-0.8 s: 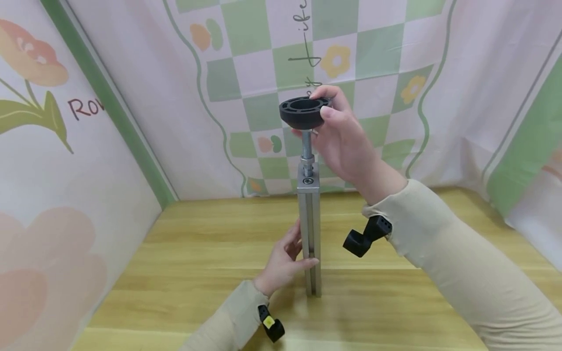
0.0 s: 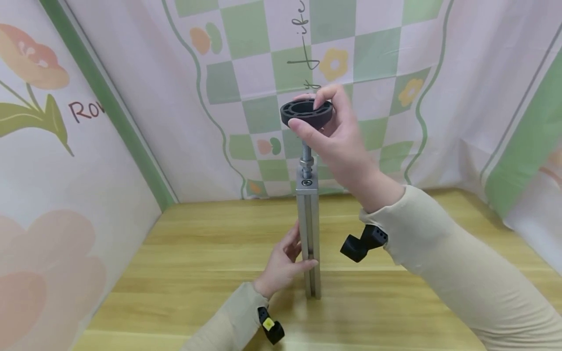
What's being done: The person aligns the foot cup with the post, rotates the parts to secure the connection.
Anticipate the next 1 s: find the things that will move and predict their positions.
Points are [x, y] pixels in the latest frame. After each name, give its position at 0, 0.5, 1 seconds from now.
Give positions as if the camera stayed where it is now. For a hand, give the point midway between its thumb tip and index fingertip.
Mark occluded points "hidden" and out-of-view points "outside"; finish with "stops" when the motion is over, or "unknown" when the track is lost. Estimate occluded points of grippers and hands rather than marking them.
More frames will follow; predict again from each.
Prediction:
right hand: [317, 116] [317, 105] [320, 93]

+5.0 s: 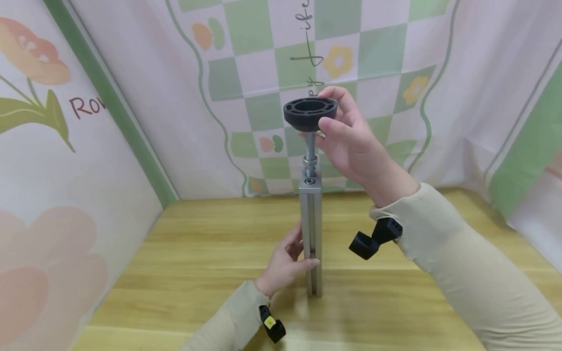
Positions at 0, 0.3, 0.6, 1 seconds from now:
right hand: [331, 108] [330, 114] [328, 111] [330, 94]

